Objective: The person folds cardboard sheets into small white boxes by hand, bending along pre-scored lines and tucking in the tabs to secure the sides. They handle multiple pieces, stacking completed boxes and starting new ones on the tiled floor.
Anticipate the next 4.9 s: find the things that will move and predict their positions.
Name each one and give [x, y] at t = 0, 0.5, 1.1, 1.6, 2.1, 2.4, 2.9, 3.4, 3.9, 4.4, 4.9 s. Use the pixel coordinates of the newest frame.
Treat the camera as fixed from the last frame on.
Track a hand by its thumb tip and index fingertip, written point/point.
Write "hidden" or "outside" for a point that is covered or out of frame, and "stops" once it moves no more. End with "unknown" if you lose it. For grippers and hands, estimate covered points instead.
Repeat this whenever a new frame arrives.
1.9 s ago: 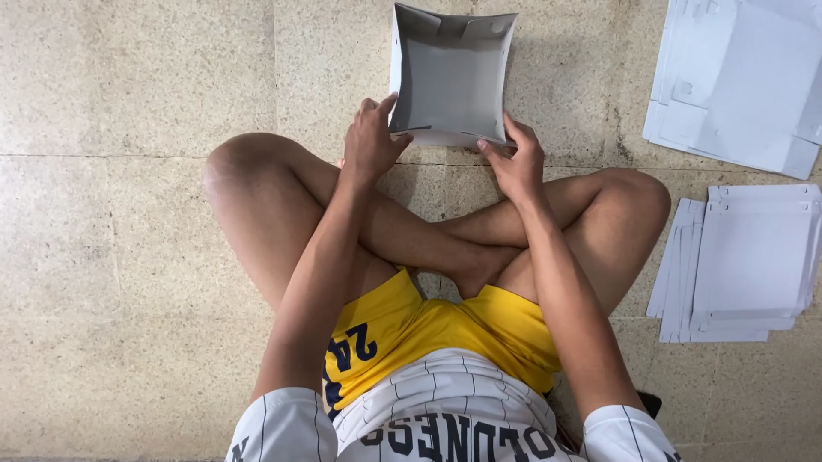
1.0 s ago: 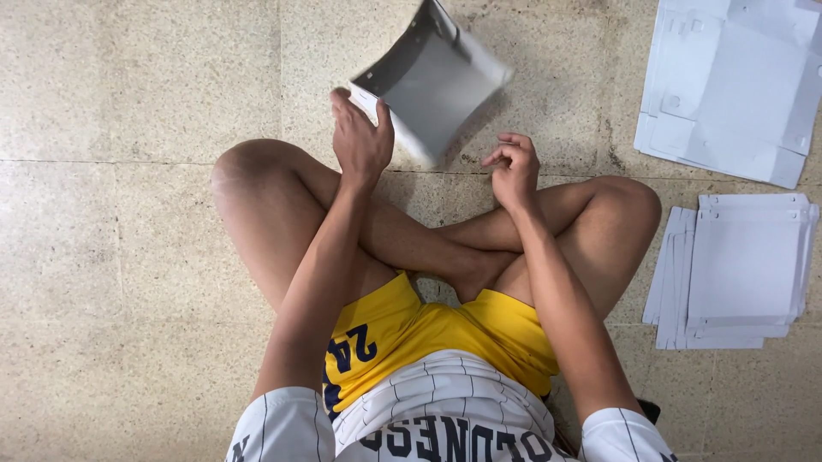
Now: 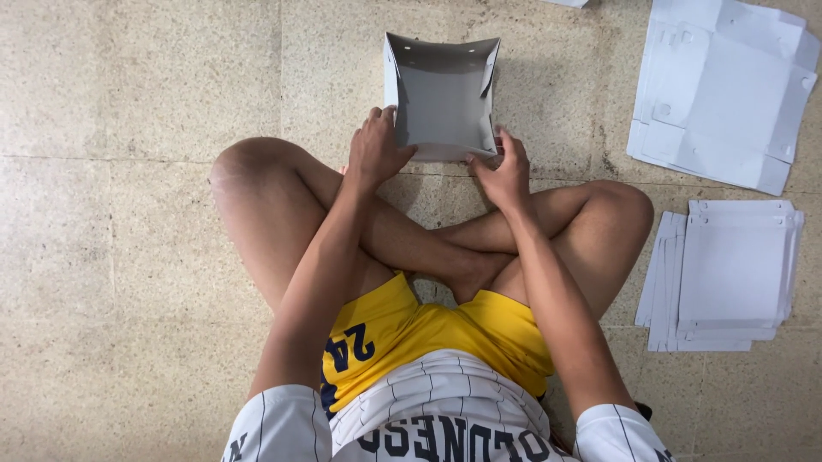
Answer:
open white cardboard box with gray interior: [442, 99] [445, 102] [432, 90] [449, 121] [457, 106] [406, 63] [305, 27] stops
left hand: [413, 148]/[390, 107] [409, 139]/[405, 123] [394, 110]/[369, 129] [414, 129]/[386, 96] [427, 122]/[424, 87] [426, 99]/[413, 65] [413, 83]/[403, 45] [493, 162]/[502, 127] [478, 162]/[484, 142] [672, 278]/[706, 260] [657, 288]/[692, 277]
right hand: [468, 160]/[497, 130] [474, 145]/[481, 130] [499, 167]/[483, 170] [484, 130]/[511, 109] [446, 170]/[457, 126] [399, 133]/[412, 98] [353, 86]/[366, 23] [716, 312]/[711, 320] [622, 262]/[661, 240] [574, 257]/[590, 240] [589, 253]/[607, 239]

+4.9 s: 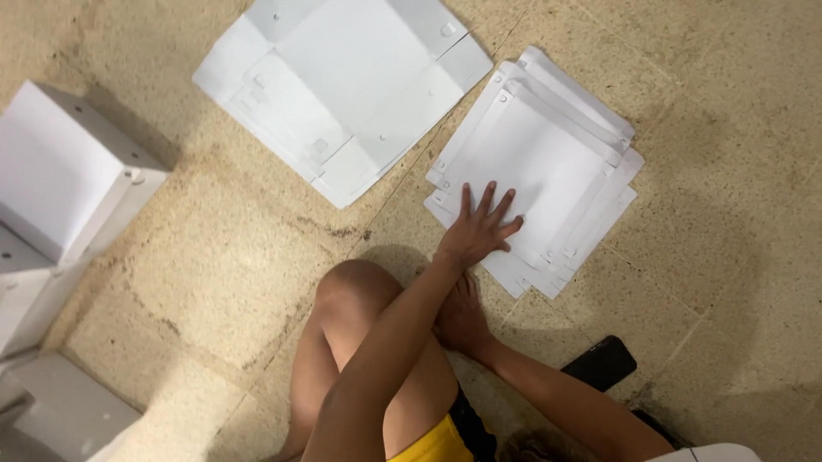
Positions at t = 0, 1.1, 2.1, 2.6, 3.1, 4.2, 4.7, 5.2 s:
white and gray cardboard lid sheet: [533, 169] [120, 268] [185, 339] [189, 330] [179, 338] [187, 332] [190, 331] [195, 325]
left hand: [509, 251]/[520, 215] [91, 359]/[75, 323] [242, 344]/[189, 334] [237, 346]/[188, 326] [247, 348]/[188, 330] [241, 353]/[221, 320] stops
right hand: [418, 311]/[423, 274] [430, 307]/[415, 287] [279, 244]/[267, 246] [233, 291]/[199, 268] [217, 324]/[186, 296] [267, 342]/[268, 346] [256, 333]/[251, 342] [226, 293]/[222, 297]

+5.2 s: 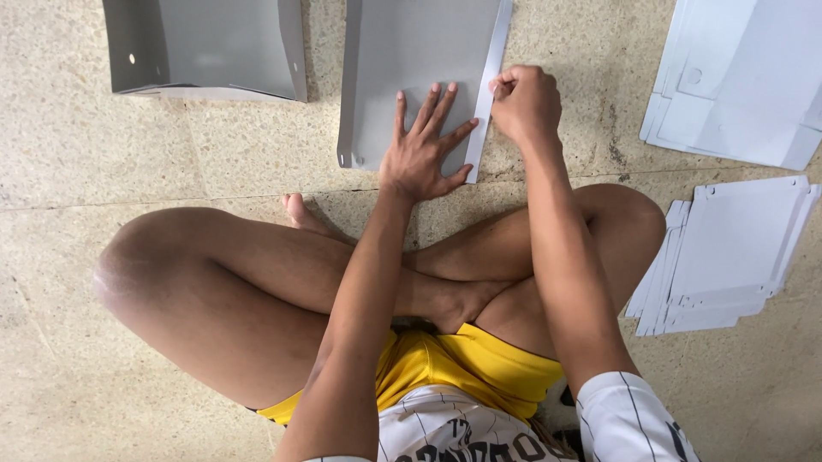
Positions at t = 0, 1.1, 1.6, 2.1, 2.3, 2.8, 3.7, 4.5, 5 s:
white and gray cardboard lid sheet: [423, 80] [423, 82] [422, 83] [422, 83] [421, 81] [424, 83] [422, 95] [422, 93] [430, 104]
left hand: [474, 166]/[480, 117] [472, 169]/[478, 122] [472, 169]/[480, 120] [472, 170]/[479, 122] [471, 168]/[476, 122] [475, 170]/[480, 121] [477, 182]/[480, 132] [479, 187]/[481, 132] [454, 203]/[477, 160]
right hand: [497, 93]/[491, 91] [505, 38]/[502, 45] [503, 56]/[504, 55] [504, 48]/[496, 50] [493, 68]/[491, 63] [505, 61]/[507, 24] [506, 72]/[504, 26] [500, 76]/[502, 27] [510, 116]/[524, 78]

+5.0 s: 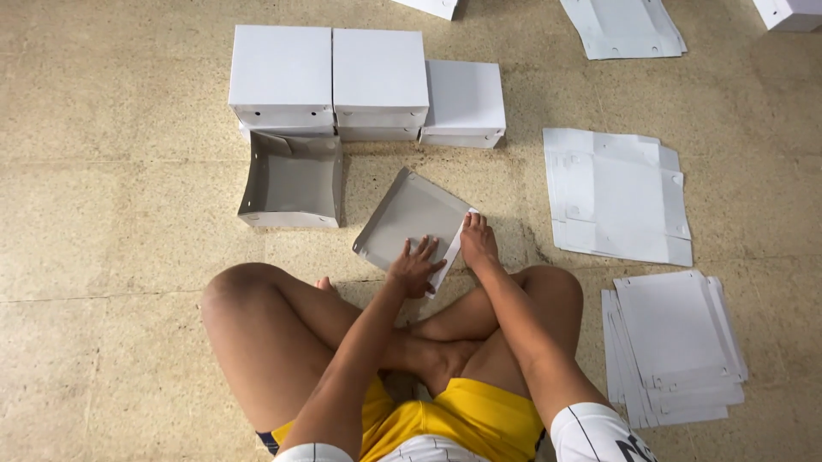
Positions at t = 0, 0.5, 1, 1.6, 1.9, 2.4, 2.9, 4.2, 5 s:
white and gray cardboard lid sheet: [414, 231] [429, 220] [422, 217] [431, 215] [431, 213] [422, 220] [411, 222] [411, 229] [406, 229]
left hand: [435, 294]/[448, 263] [397, 278]/[407, 259] [397, 278]/[405, 253] [398, 281]/[401, 250] [407, 281]/[403, 248] [405, 275]/[384, 238] [387, 266]/[374, 240] [402, 276]/[387, 242] [427, 281]/[391, 238]
right hand: [466, 237]/[469, 216] [465, 259]/[470, 263] [440, 279]/[446, 287] [426, 278]/[435, 255] [413, 284]/[427, 250] [454, 251]/[485, 236] [449, 255]/[457, 242] [441, 270]/[439, 245] [431, 276]/[432, 253]

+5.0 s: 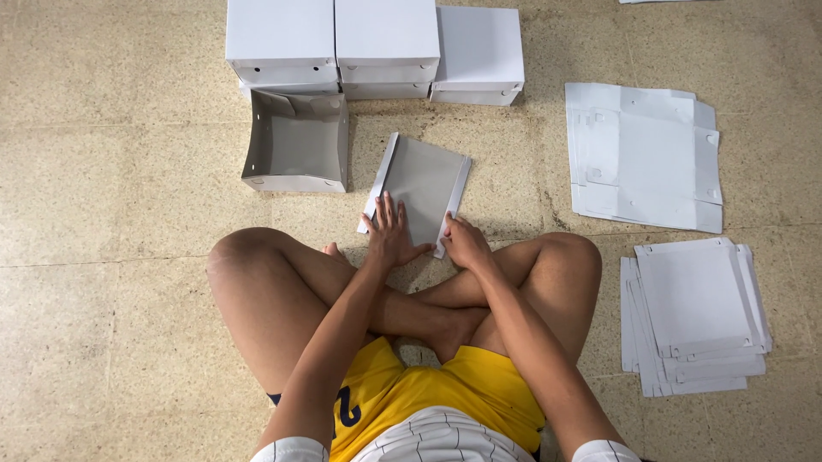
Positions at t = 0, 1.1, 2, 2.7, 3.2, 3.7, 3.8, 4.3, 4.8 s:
white and gray cardboard lid sheet: [416, 194] [414, 194] [417, 192] [416, 190] [417, 184] [416, 176] [416, 178] [416, 185] [417, 188]
right hand: [442, 242]/[444, 219] [444, 233]/[445, 219] [442, 228]/[466, 174] [447, 227]/[445, 231] [453, 209]/[451, 208] [463, 202]/[467, 203] [454, 216]/[458, 216] [444, 230]/[442, 230] [476, 189]/[464, 188]

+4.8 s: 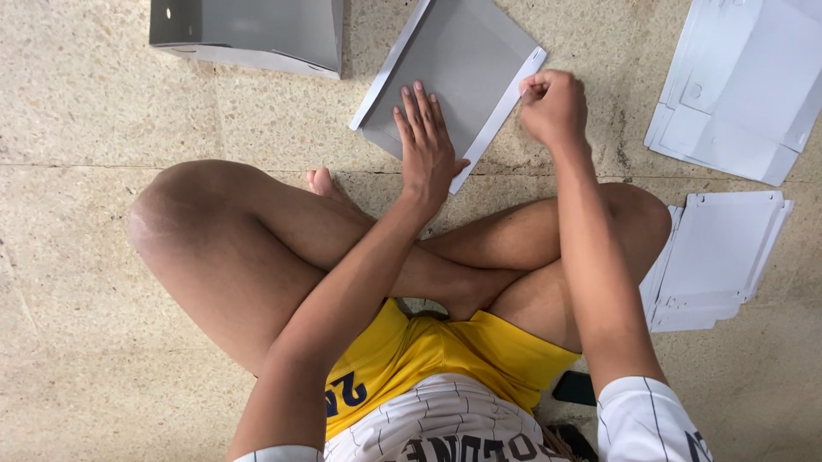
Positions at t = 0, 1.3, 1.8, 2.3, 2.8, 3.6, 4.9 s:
white and gray cardboard lid sheet: [448, 85] [451, 91] [453, 90] [452, 92] [451, 89] [465, 103] [467, 104]
left hand: [468, 161]/[432, 92] [467, 164]/[436, 97] [470, 164]/[438, 97] [466, 169]/[434, 101] [467, 165]/[438, 97] [387, 145]/[361, 107] [361, 120]/[387, 120]
right hand: [535, 102]/[519, 98] [554, 83]/[534, 87] [537, 106]/[526, 94] [488, 149]/[489, 148] [550, 73]/[536, 77] [485, 200]/[474, 165] [512, 155]/[516, 146]

